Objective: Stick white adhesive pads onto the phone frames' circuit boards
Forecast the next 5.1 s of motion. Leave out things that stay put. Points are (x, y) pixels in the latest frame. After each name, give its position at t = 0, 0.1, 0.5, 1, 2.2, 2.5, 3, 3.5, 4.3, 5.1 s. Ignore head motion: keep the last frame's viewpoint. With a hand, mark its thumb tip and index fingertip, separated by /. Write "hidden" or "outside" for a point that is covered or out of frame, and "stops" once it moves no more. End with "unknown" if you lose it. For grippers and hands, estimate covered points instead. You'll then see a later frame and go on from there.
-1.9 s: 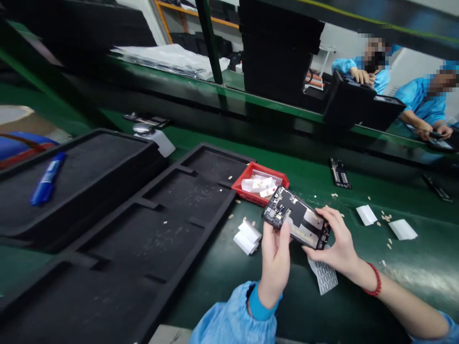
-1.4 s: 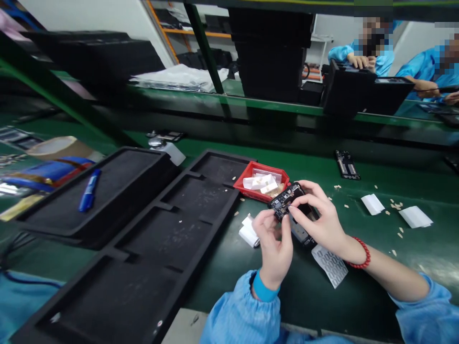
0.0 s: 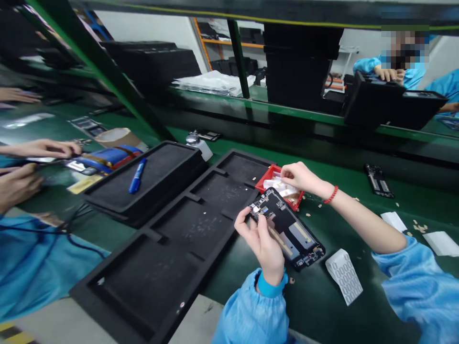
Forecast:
black phone frame with circuit board: (288, 229) (287, 229) (299, 237) (297, 233) (295, 228) (294, 227) (296, 225) (296, 226) (298, 228) (299, 230)
left hand: (259, 213)/(251, 208) (262, 212)/(249, 202) (280, 212)/(271, 201) (282, 219)/(274, 205) (288, 223)/(275, 205) (288, 223)/(275, 205) (290, 223)/(276, 205) (291, 223)/(278, 205) (293, 223)/(282, 205) (293, 223)/(282, 206)
right hand: (281, 179)/(285, 181) (282, 180)/(283, 183) (290, 181)/(290, 183) (308, 191)/(308, 194) (299, 220)/(295, 220) (298, 220)/(295, 220) (299, 219)/(297, 222) (299, 219)/(298, 223) (300, 219)/(298, 222) (301, 221)/(296, 218)

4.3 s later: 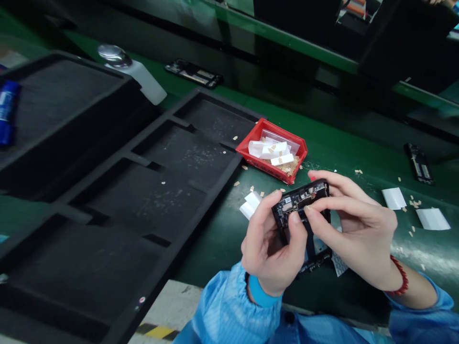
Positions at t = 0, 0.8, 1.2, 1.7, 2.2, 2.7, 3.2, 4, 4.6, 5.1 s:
black phone frame with circuit board: (305, 224) (306, 227) (307, 228) (307, 231) (300, 216) (328, 231) (334, 239) (314, 222) (330, 240) (321, 242)
sheet of adhesive pads: (339, 262) (339, 262) (339, 262) (339, 262) (339, 262) (361, 259) (367, 263) (351, 241) stops
left hand: (294, 211)/(281, 189) (293, 210)/(280, 189) (292, 212)/(280, 189) (291, 210)/(277, 187) (294, 196)/(266, 164) (339, 228)/(342, 215) (343, 233)/(346, 235) (314, 203)/(324, 196) (316, 214)/(329, 183) (311, 195)/(319, 195)
right hand: (307, 209)/(306, 216) (308, 211)/(303, 211) (308, 209)/(305, 204) (308, 207)/(308, 204) (341, 204)/(339, 186) (365, 234)/(362, 235) (365, 238)/(356, 235) (364, 218)/(361, 226) (330, 195)/(328, 199) (328, 223)/(328, 238)

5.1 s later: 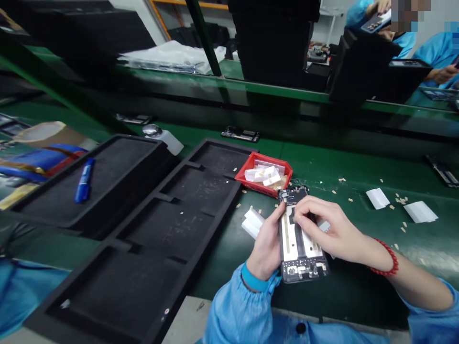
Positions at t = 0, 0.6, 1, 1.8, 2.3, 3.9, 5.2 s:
black phone frame with circuit board: (301, 237) (307, 233) (306, 231) (305, 231) (304, 231) (296, 226) (287, 221)
left hand: (292, 203)/(300, 202) (297, 226)/(316, 210) (306, 238)/(309, 198) (307, 225)/(305, 196) (305, 224)/(304, 195) (275, 236)/(295, 208) (275, 211)/(277, 201)
right hand: (298, 219)/(300, 229) (305, 226)/(311, 234) (310, 234)/(317, 241) (312, 237)/(316, 242) (311, 234)/(316, 241) (302, 225)/(295, 226) (296, 232)/(296, 196)

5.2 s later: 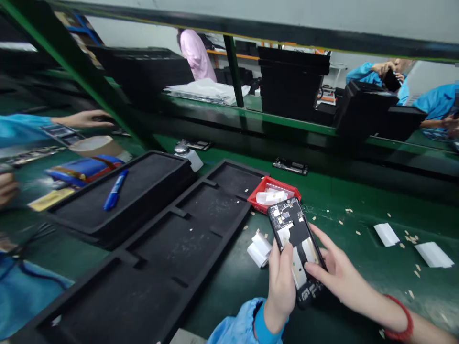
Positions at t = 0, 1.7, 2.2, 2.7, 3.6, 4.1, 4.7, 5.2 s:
black phone frame with circuit board: (298, 250) hidden hidden hidden (352, 195) stops
black phone frame with circuit board: (290, 166) (303, 225) (302, 239) (301, 257) (297, 269) (293, 257) (294, 250) (294, 249)
left hand: (285, 238)/(286, 227) (298, 232)/(300, 231) unknown

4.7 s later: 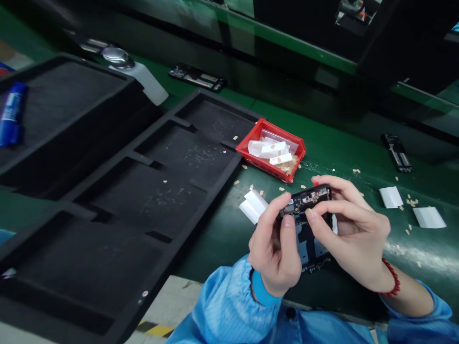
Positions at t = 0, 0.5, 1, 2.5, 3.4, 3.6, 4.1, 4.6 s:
black phone frame with circuit board: (310, 227) (309, 226) (308, 224) (309, 228) (303, 218) (319, 227) (327, 234) (327, 237)
sheet of adhesive pads: (335, 226) (335, 226) (335, 226) (335, 226) (346, 235) (353, 239) (358, 244) (355, 245)
left hand: (285, 219)/(285, 196) (296, 213)/(287, 195) (297, 211)/(287, 191) (288, 209)/(284, 183) (298, 199)/(310, 199) (335, 222)/(333, 207) (337, 224)/(341, 225) (339, 228)/(343, 229)
right hand: (308, 210)/(308, 220) (306, 212)/(306, 221) (316, 213)/(308, 215) (314, 202)/(319, 198) (344, 224)/(341, 223) (358, 224)/(359, 226) (361, 232)/(359, 226) (366, 229)/(354, 229)

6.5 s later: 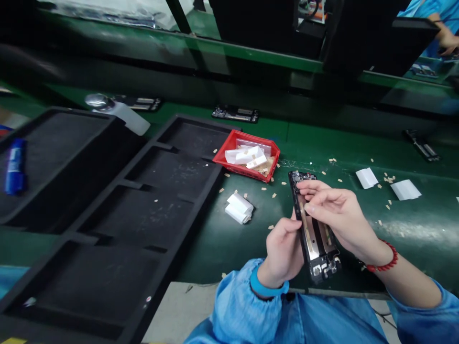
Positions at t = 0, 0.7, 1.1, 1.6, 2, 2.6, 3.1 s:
black phone frame with circuit board: (314, 226) (314, 221) (314, 221) (301, 210) (304, 213) (308, 221) (298, 214)
left hand: (304, 217)/(312, 199) (322, 221)/(321, 183) (317, 215)/(319, 181) (300, 216)/(308, 188) (303, 229)/(308, 194) (290, 228)/(305, 193) (281, 196)/(294, 193)
right hand: (302, 210)/(308, 214) (309, 224)/(326, 236) (309, 226)/(324, 236) (317, 228)/(317, 229) (307, 229)/(306, 235) (312, 231)/(300, 229) (303, 219)/(309, 175)

